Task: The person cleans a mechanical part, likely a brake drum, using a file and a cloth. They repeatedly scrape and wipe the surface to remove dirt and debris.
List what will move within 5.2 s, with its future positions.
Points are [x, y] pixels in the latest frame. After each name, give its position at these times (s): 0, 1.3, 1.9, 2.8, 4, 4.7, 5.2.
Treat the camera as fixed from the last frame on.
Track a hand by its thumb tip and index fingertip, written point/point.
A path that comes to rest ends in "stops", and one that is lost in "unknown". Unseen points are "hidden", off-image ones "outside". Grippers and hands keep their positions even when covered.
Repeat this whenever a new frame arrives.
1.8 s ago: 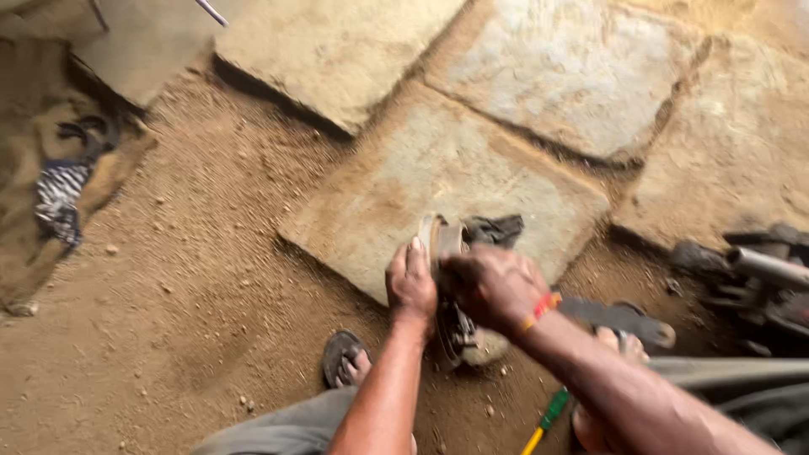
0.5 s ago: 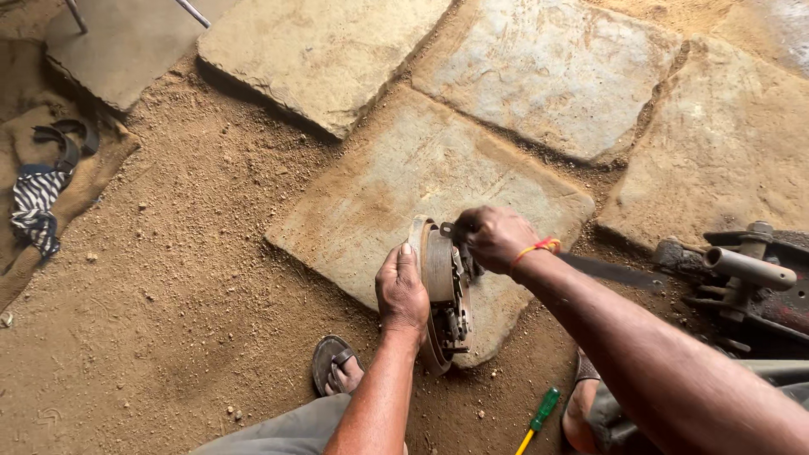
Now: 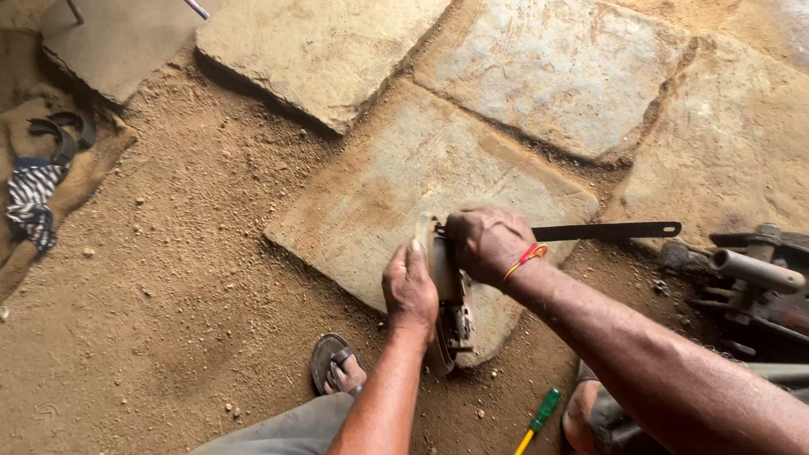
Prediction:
round metal drum brake assembly: [447, 293] [445, 292] [431, 292] [449, 288] stops
long flat metal blade: [562, 233] [558, 244] [560, 253] [562, 265] [568, 264] [578, 266] [565, 249]
left hand: [409, 240]/[423, 238] [400, 238]/[418, 234] [384, 245]/[409, 245] [414, 246]/[431, 251] [421, 244]/[432, 247] stops
right hand: [450, 232]/[458, 236] [440, 232]/[446, 234] [454, 337]/[447, 312] [443, 221]/[452, 215] [446, 240]/[452, 231] [460, 223]/[459, 218] [452, 232]/[448, 227]

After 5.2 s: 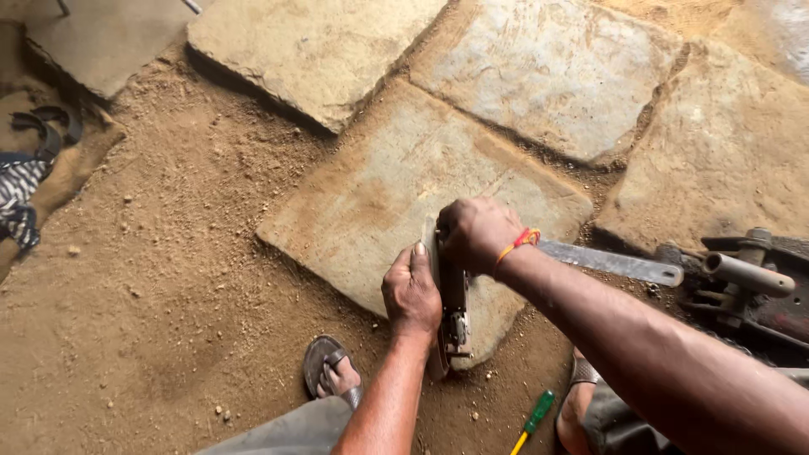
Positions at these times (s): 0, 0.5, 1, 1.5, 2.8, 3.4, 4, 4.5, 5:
long flat metal blade: [566, 253] [569, 253] [572, 281] [570, 259] [753, 323] [738, 328] [749, 329] stops
left hand: [419, 240]/[428, 244] [412, 243]/[431, 256] [410, 241]/[423, 246] [410, 236]/[426, 244] [387, 241]/[404, 247] [401, 255]/[414, 262] [422, 246]/[426, 272] [415, 241]/[419, 263] [418, 245]/[415, 237]
right hand: [452, 235]/[447, 229] [438, 239]/[448, 230] [431, 257]/[440, 250] [436, 252]/[441, 246] [558, 344]/[529, 318] [568, 402]/[526, 365] [563, 418]/[530, 385] [563, 394]/[522, 364] [548, 333]/[518, 303]

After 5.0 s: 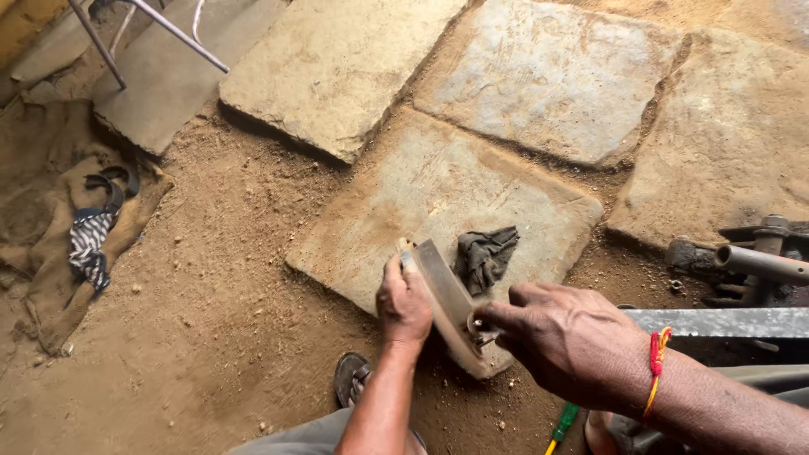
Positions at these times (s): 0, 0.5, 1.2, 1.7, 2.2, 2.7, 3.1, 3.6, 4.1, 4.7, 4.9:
round metal drum brake assembly: [445, 305] [443, 306] [431, 304] [433, 304] [432, 299] [431, 301] [424, 304] stops
long flat metal blade: [695, 322] [672, 332] [563, 269] [545, 252] [547, 264] [540, 253] [535, 270] [525, 267] [534, 275] [527, 286] [524, 280]
left hand: [401, 264]/[403, 255] [410, 267]/[411, 256] [397, 267]/[408, 270] [402, 268]/[415, 274] [401, 263]/[413, 266] [399, 267]/[411, 272] [388, 260]/[399, 263] [386, 257]/[396, 260] [386, 252]/[395, 255] [380, 245]/[388, 248] [378, 247]/[390, 252]
right hand: [504, 341]/[478, 314] [500, 321]/[478, 299] [446, 249]/[445, 241] [436, 249]/[446, 248] [429, 252]/[439, 252] [429, 245]/[443, 249] [417, 263]/[428, 265] [414, 266]/[413, 257] [416, 267]/[407, 253] [411, 276]/[399, 256] [414, 275]/[404, 256]

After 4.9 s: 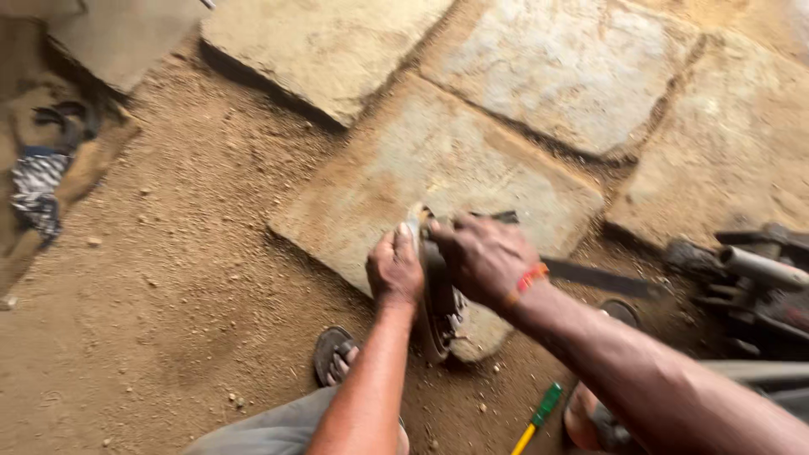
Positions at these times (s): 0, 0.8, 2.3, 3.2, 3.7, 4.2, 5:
round metal drum brake assembly: [437, 286] [436, 280] [437, 277] [443, 266] [460, 281] [457, 280] [455, 277]
long flat metal blade: [559, 270] [556, 263] [548, 250] [566, 274] [577, 275] [588, 274] [580, 251]
left hand: [401, 224]/[409, 231] [398, 220]/[409, 234] [392, 216]/[412, 232] [446, 277]/[430, 264] [446, 276]/[426, 262] [445, 263]/[438, 250] [440, 251]/[436, 251]
right hand: [443, 257]/[433, 236] [444, 252]/[427, 235] [433, 246]/[433, 239] [458, 240]/[449, 221] [460, 228]/[464, 221] [462, 239]/[470, 234] [456, 230]/[457, 227]

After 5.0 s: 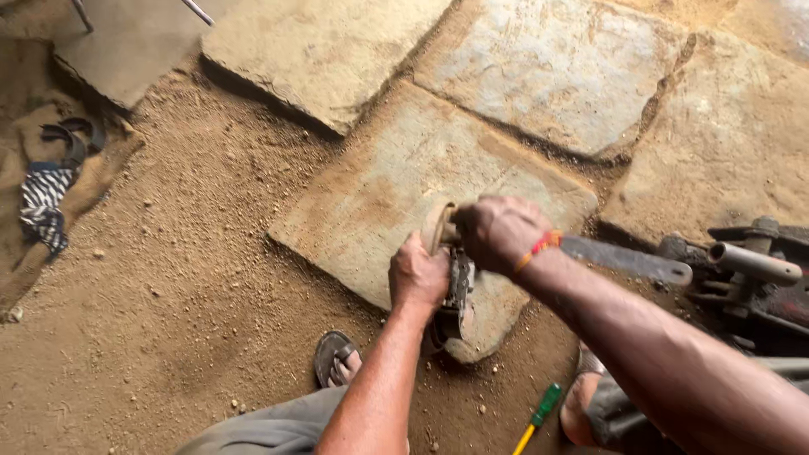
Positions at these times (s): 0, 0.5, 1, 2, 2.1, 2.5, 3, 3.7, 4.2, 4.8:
round metal drum brake assembly: [454, 277] [455, 279] [457, 278] [451, 272] [453, 275] [452, 271] [449, 269] [441, 260] [449, 255] [450, 253]
long flat metal blade: [576, 248] [581, 262] [583, 264] [576, 256] [577, 262] [571, 247] [569, 247] [569, 239] [576, 232] [575, 235]
left hand: [439, 252]/[435, 252] [440, 249]/[433, 245] [438, 239]/[429, 236] [435, 243]/[428, 235] [432, 241]/[424, 236] [440, 242]/[432, 239] [438, 241]/[431, 240] [440, 267]/[421, 269] [443, 246]/[431, 252] [445, 238]/[433, 250]
right hand: [455, 229]/[455, 227] [456, 237]/[446, 232] [462, 238]/[447, 230] [454, 241]/[441, 229] [450, 242]/[434, 228] [459, 233]/[446, 226] [450, 235]/[443, 231] [461, 217]/[460, 217] [459, 211]/[454, 211] [465, 215]/[451, 215]

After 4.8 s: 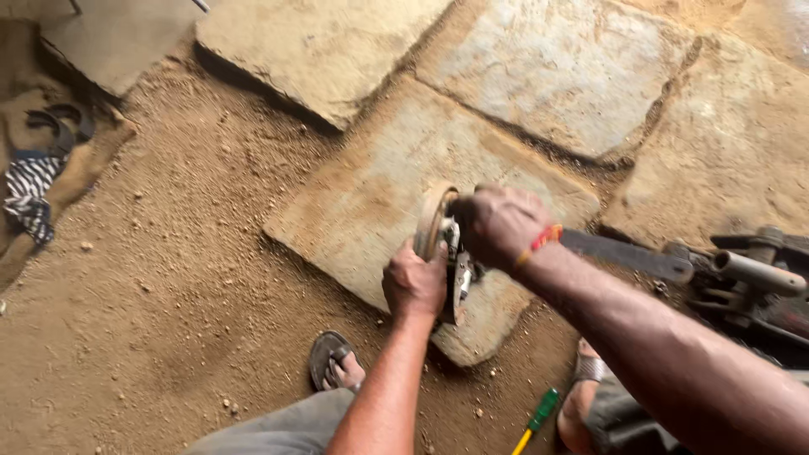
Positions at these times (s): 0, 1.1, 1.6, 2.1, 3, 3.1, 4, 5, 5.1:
long flat metal blade: [576, 241] [567, 237] [570, 252] [567, 244] [572, 248] [568, 246] [575, 246] [578, 263] [576, 269]
left hand: [445, 241]/[431, 253] [431, 233]/[431, 252] [435, 230]/[432, 243] [439, 230]/[428, 243] [439, 257]/[414, 240] [441, 251]/[417, 238] [451, 245]/[434, 238] [447, 237]/[435, 236] [447, 240]/[431, 238]
right hand: [466, 218]/[451, 219] [443, 231]/[436, 228] [443, 239]/[431, 222] [453, 224]/[442, 219] [457, 219]/[458, 221] [454, 218]/[456, 220] [457, 223]/[453, 216] [455, 240]/[444, 225] [449, 241]/[435, 223]

